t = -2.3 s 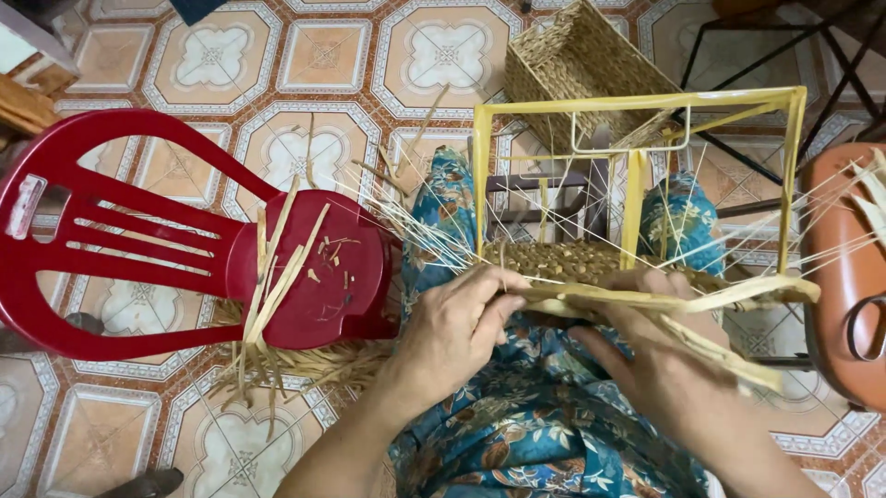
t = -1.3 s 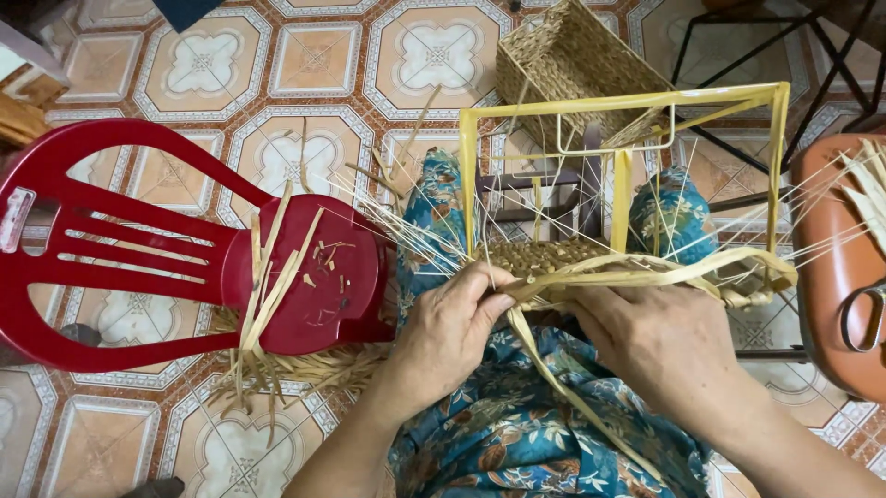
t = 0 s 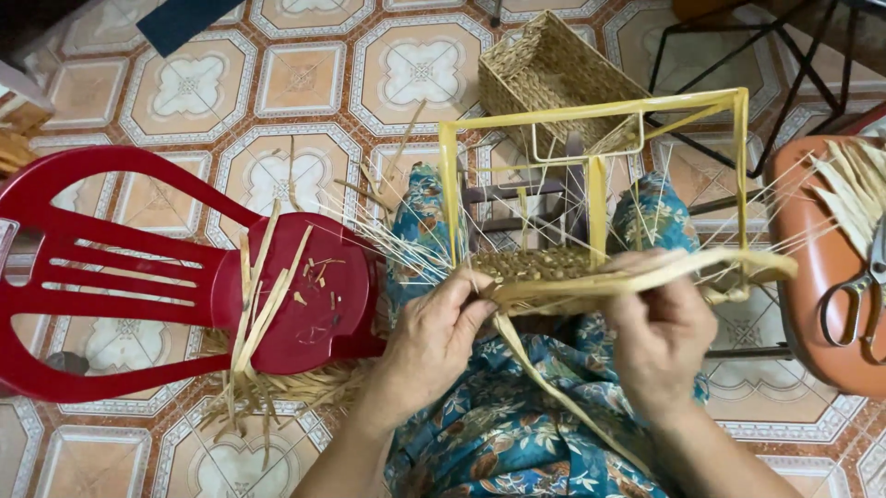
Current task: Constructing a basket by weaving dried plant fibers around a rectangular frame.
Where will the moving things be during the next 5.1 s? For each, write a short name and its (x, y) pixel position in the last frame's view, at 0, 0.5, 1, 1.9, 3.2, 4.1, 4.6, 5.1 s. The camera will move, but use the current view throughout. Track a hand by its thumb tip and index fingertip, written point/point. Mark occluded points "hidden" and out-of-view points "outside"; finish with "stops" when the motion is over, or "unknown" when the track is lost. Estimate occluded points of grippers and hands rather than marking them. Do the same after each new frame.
long dried fiber weaving strand: (651, 277) (674, 268) (664, 219) (573, 302) (582, 312) hidden hidden (547, 322)
long dried fiber weaving strand: (568, 401) (570, 402) (561, 393) (560, 396) (542, 360) (573, 420) (571, 424) (573, 407)
left hand: (488, 300)/(486, 288) (502, 315)/(508, 307) (509, 311)/(515, 290) (513, 293)/(506, 292) (499, 305)/(496, 290) (520, 344)/(522, 338) (518, 348)/(523, 342) (516, 325)/(517, 314)
right hand: (601, 295)/(604, 289) (533, 321)/(514, 323) (520, 271)/(526, 263) (612, 338)/(623, 299) (567, 391)/(569, 366) (521, 315)/(515, 296) (517, 315)/(512, 300) (566, 305)/(571, 298)

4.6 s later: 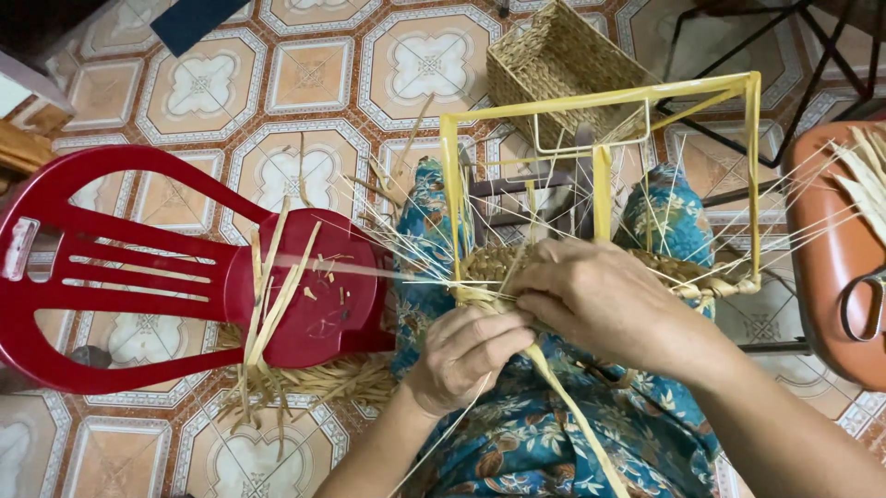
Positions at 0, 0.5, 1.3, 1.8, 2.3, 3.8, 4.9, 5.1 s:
long dried fiber weaving strand: hidden (554, 312) (576, 333) (569, 329) (569, 347) (687, 249) (679, 223) (647, 310)
long dried fiber weaving strand: (579, 415) (581, 398) (570, 293) (640, 274) (645, 280) (660, 297) hidden hidden
left hand: (524, 339)/(530, 333) (522, 315)/(523, 304) (509, 287)/(519, 264) (537, 288)/(532, 275) (528, 283)/(523, 276) (544, 298)/(543, 285) (567, 286)/(570, 279) (562, 287)/(566, 277)
right hand: (524, 306)/(519, 290) (574, 295)/(579, 288) (604, 297)/(608, 279) (584, 351)/(601, 304) (574, 367)/(585, 342) (626, 326)/(603, 324) (651, 316)/(645, 293) (704, 345)/(707, 323)

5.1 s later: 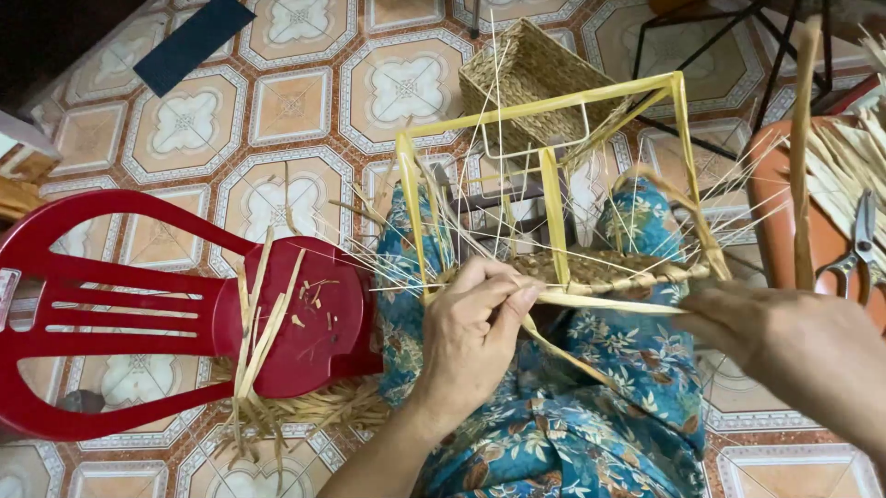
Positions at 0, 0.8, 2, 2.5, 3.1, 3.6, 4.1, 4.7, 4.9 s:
long dried fiber weaving strand: (623, 306) (587, 310) (606, 272) (553, 212) (542, 218) (575, 257) (608, 300) (640, 287) (640, 286)
long dried fiber weaving strand: hidden hidden hidden (586, 305) (609, 307) (606, 308) (601, 312) stops
left hand: (533, 290)/(538, 280) (550, 308)/(545, 289) (539, 284)/(531, 273) (546, 275)/(542, 256) (553, 268)/(554, 257) (527, 269)/(507, 240) (557, 313)/(567, 276) (536, 320)/(575, 289) (547, 332)/(587, 288)
right hand: (685, 337)/(687, 314) (608, 319)/(604, 292) (579, 278)/(603, 266) (604, 251)/(622, 195) (570, 247)/(557, 238) (597, 256)/(602, 254) (628, 302)/(642, 296) (582, 353)/(611, 315) (606, 364)/(609, 356)

